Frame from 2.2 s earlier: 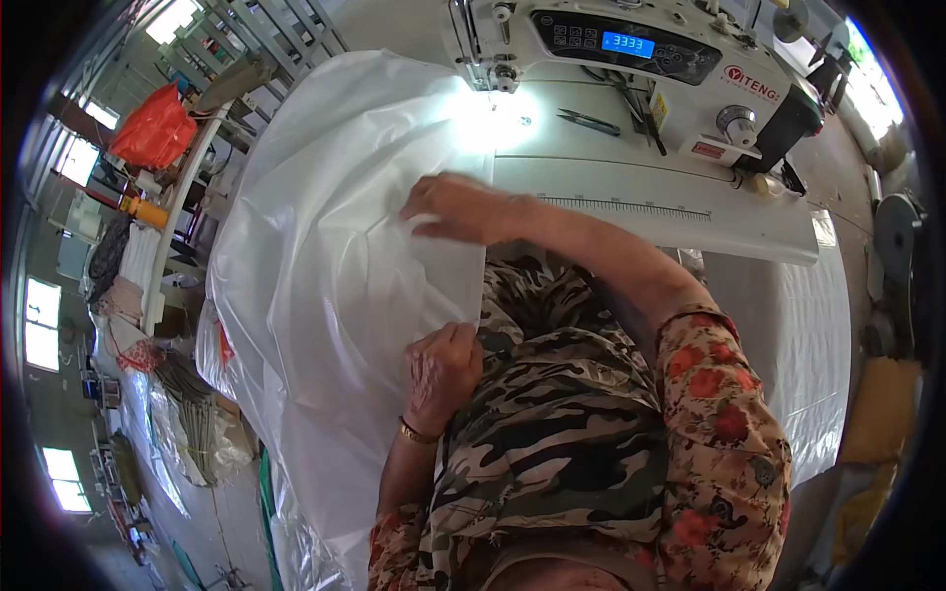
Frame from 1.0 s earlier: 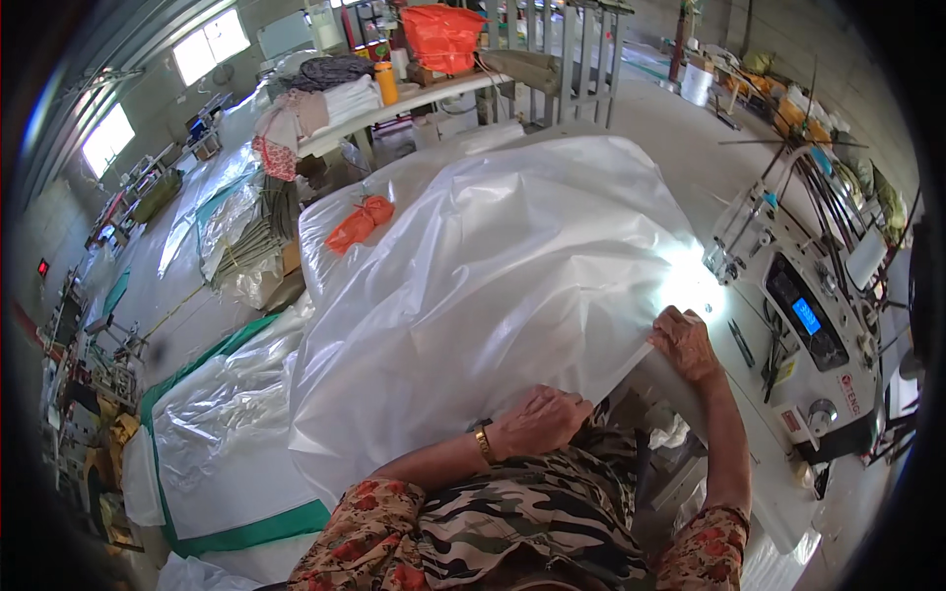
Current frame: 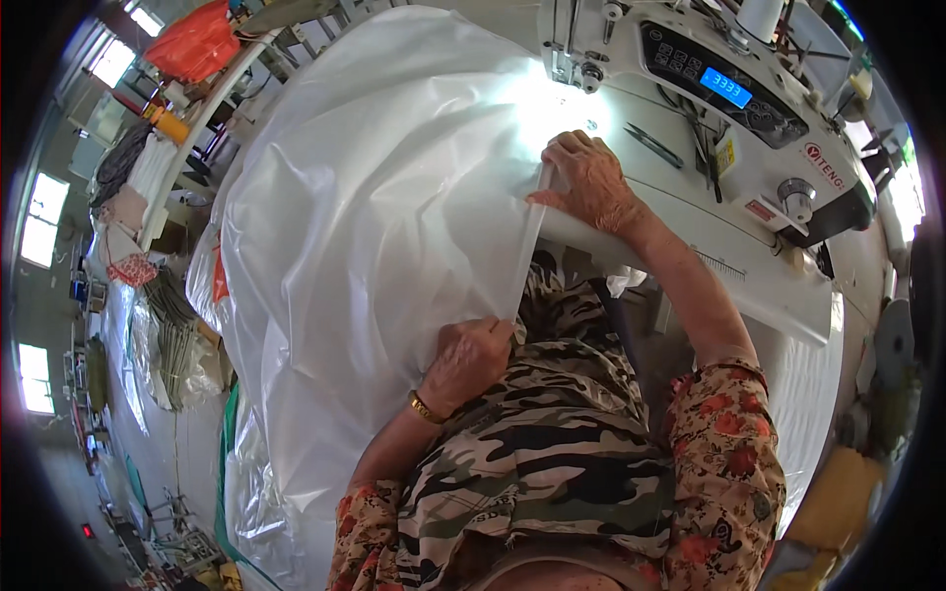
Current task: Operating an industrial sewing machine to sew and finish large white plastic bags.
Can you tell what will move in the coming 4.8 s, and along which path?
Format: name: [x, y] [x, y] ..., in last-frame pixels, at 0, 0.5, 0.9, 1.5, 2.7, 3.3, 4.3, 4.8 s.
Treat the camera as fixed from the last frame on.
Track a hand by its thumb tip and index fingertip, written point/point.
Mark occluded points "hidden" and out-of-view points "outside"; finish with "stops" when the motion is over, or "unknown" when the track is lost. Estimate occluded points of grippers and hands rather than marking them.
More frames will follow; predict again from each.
large white woven plastic bag with clear liner: [387, 244] [386, 211] [369, 191] [368, 182] [361, 178] [361, 178] [411, 215] [409, 200]
left hand: [503, 338]/[499, 339] [504, 272]/[503, 275] [527, 188]/[524, 197] [528, 173]/[524, 171] [531, 158]/[525, 159] [528, 151]/[525, 144] outside/[403, 9] [378, 108]/[358, 96]
right hand: [532, 199]/[554, 161] [530, 189]/[551, 141] [548, 167]/[549, 141] [555, 145]/[546, 142] [552, 154]/[546, 138] [549, 155]/[544, 137] [564, 158]/[563, 135] [559, 162]/[555, 136]

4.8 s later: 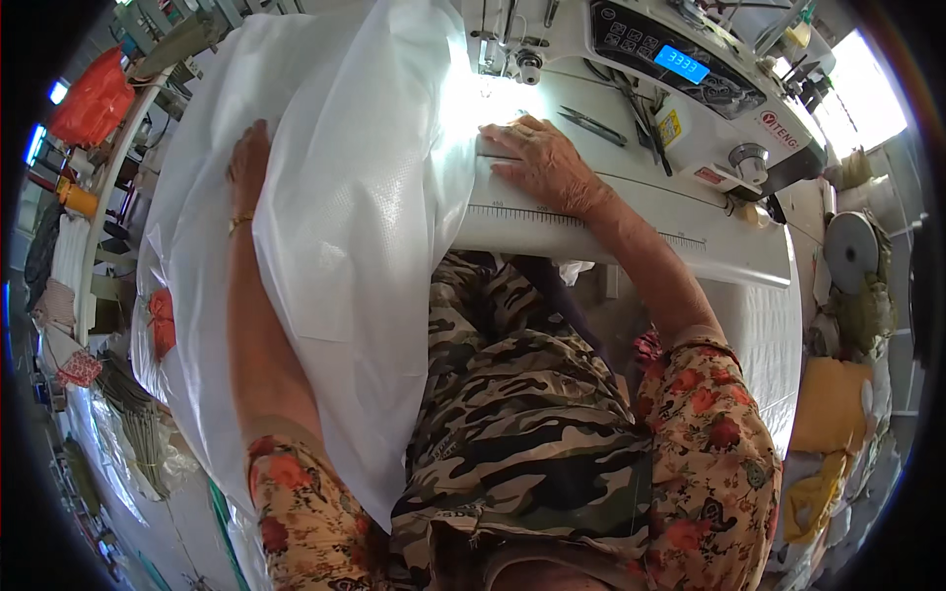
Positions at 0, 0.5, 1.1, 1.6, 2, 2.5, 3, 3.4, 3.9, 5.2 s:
large white woven plastic bag with clear liner: [340, 236] [315, 311] [307, 310] [241, 334] [252, 385] [236, 421] [268, 434] [255, 407] [268, 406] [335, 342]
left hand: [286, 139]/[262, 129] [203, 346]/[183, 342] [460, 445]/[445, 411] [355, 444]/[326, 438] unknown
right hand: [496, 163]/[487, 135] [525, 132]/[514, 132] [421, 341]/[412, 314] [256, 369]/[229, 310] [370, 386]/[356, 381] [328, 356]/[320, 357] [212, 422]/[206, 414] [340, 345]/[325, 348] [336, 339]/[321, 330] [525, 327]/[530, 335]

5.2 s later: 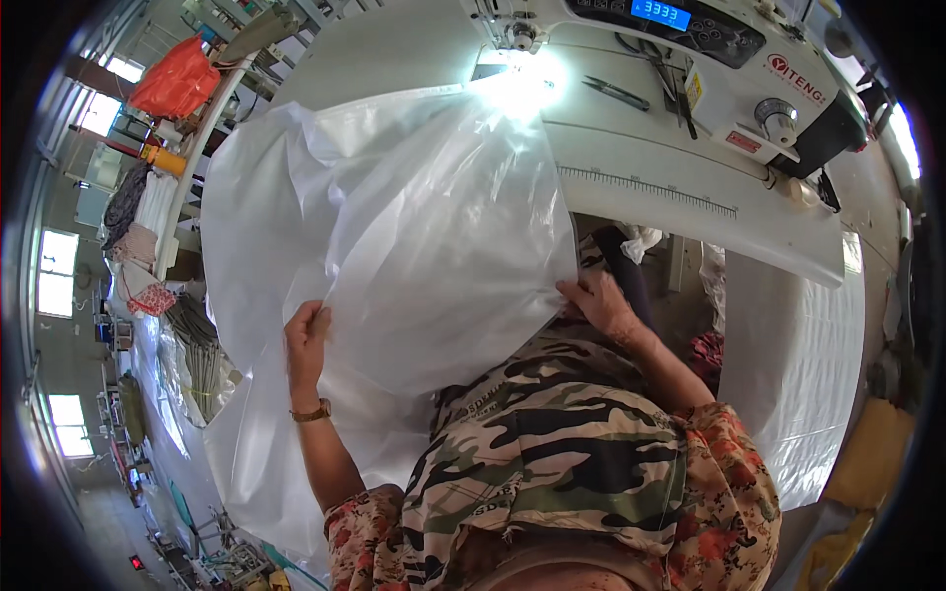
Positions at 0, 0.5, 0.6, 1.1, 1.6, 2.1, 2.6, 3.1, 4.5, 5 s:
large white woven plastic bag with clear liner: [377, 273] [371, 289] [371, 292] [378, 301] [380, 305] [385, 304] [368, 296] [385, 278] [395, 274] [379, 290]
left hand: [330, 312]/[328, 307] [362, 287]/[341, 261] [363, 279]/[351, 265] [371, 256]/[363, 253] [391, 239]/[379, 246] [395, 234]/[390, 250] [450, 288]/[445, 298] [433, 275]/[435, 285] [475, 293]/[470, 294] [485, 291]/[477, 297]
right hand: [558, 286]/[564, 296] [470, 238]/[471, 207] [445, 266]/[442, 236] [467, 257]/[463, 259] [471, 288]/[482, 272] [474, 268]/[471, 237] [452, 359]/[471, 348] [421, 380]/[441, 364] [551, 252]/[554, 244] [515, 310]/[517, 311]

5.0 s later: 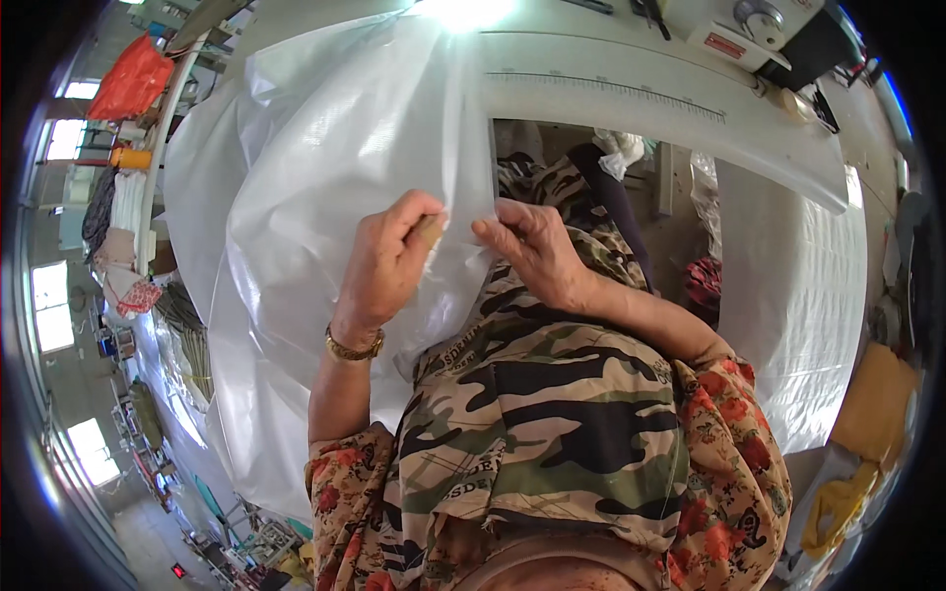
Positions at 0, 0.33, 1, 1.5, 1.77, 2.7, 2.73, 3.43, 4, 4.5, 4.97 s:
large white woven plastic bag with clear liner: [325, 229] [315, 227] [312, 197] [320, 182] [320, 183] [322, 178] [324, 178] [326, 181] [309, 186] stops
left hand: [438, 212]/[430, 220] [453, 222]/[447, 222] [426, 223]/[412, 233] [452, 225]/[440, 228] [439, 44]/[438, 43] [477, 17]/[453, 22] [475, 19]/[453, 23] [463, 25]/[452, 29] [457, 37]/[457, 22] [459, 40]/[458, 27] [462, 47]/[456, 29]
right hand: [477, 232]/[482, 234] [463, 249]/[473, 243] [424, 185]/[431, 173] [472, 96]/[452, 81] [469, 111]/[461, 99] [466, 128]/[464, 113] [466, 128]/[464, 113] [464, 120]/[457, 105] [476, 10]/outside [473, 12]/[464, 8] [471, 12]/[480, 14]

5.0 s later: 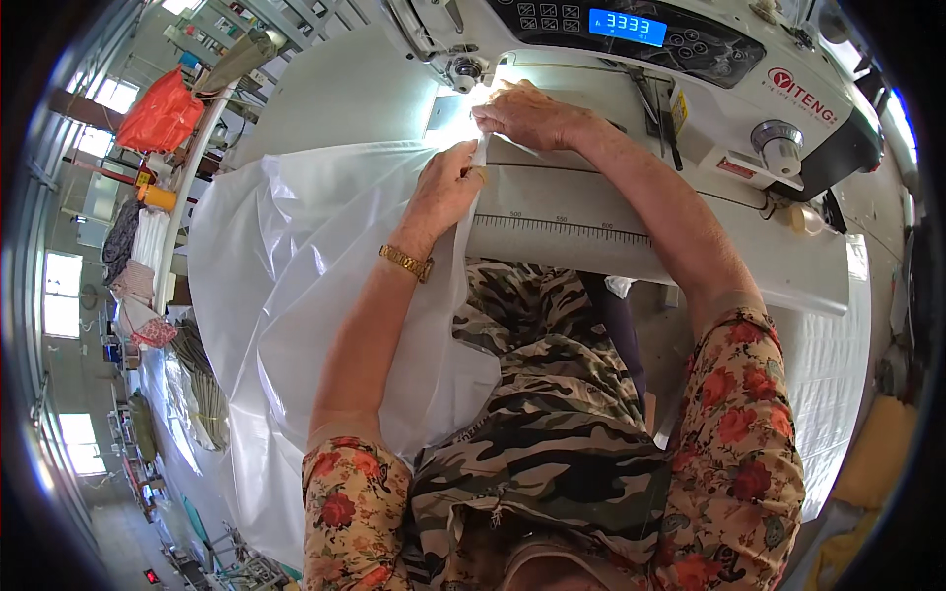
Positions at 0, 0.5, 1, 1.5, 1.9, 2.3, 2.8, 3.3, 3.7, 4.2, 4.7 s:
large white woven plastic bag with clear liner: [328, 295] [335, 303] [338, 306] [330, 306] [330, 307] [343, 304] [346, 294] [352, 286] [351, 284] [352, 306] [352, 350]
left hand: [477, 171]/[472, 144] [482, 175]/[479, 143] [473, 164]/[479, 134] [473, 167]/[474, 150] [470, 160]/[470, 157] [481, 169]/[475, 140] [484, 154]/[475, 130] [485, 148]/[482, 125] [487, 144]/[480, 128] [480, 141]/[476, 136] [469, 364]/[451, 357]
right hand: [488, 125]/[497, 126] [482, 124]/[495, 117] [480, 125]/[495, 120] [506, 142]/[487, 129] [507, 141]/[487, 128] [505, 140]/[494, 130] [504, 133]/[504, 126] [496, 129]/[504, 126] [497, 133]/[508, 130] [504, 193]/[500, 169] [506, 340]/[509, 342]

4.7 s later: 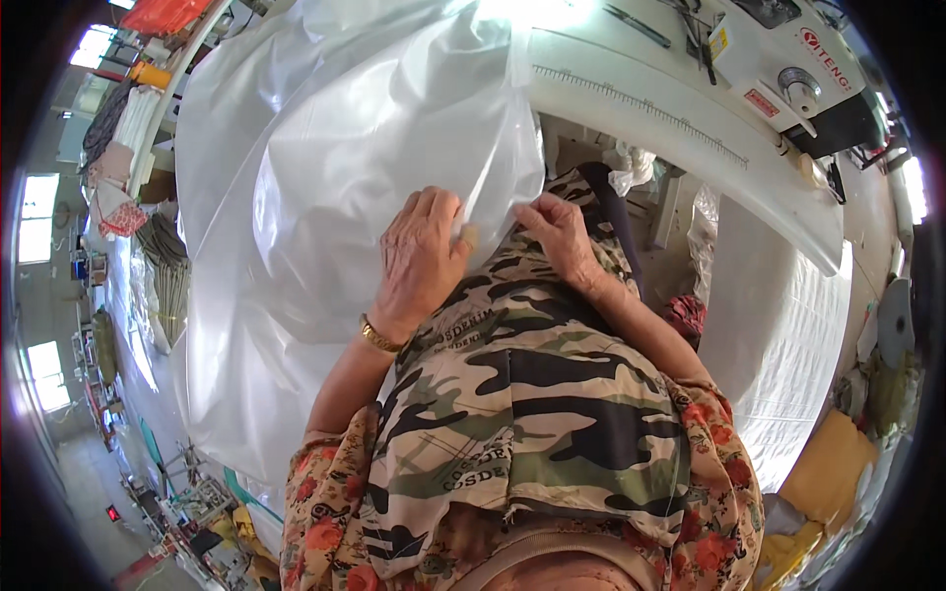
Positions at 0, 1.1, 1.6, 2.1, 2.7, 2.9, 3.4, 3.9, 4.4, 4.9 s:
large white woven plastic bag with clear liner: [340, 199] [339, 207] [353, 206] [335, 236] [339, 230] [341, 220] [345, 214] [361, 166] [345, 195] [325, 208]
left hand: [472, 225]/[455, 211] [387, 199]/[382, 188] [416, 210]/[410, 202] [426, 209]/[421, 207] [463, 230]/[445, 234] [465, 237]/[454, 237] [457, 224]/[456, 232] [415, 207]/[415, 192] [468, 243]/[467, 232] [476, 234]/[484, 225]
right hand: [511, 215]/[511, 222] [363, 248]/[362, 230] [354, 339]/[353, 328] [531, 178]/[530, 155] [489, 299]/[506, 297] [463, 304]/[478, 297] [443, 313]/[454, 309] [393, 203]/[388, 194] [556, 208]/[572, 201] [492, 257]/[497, 244]

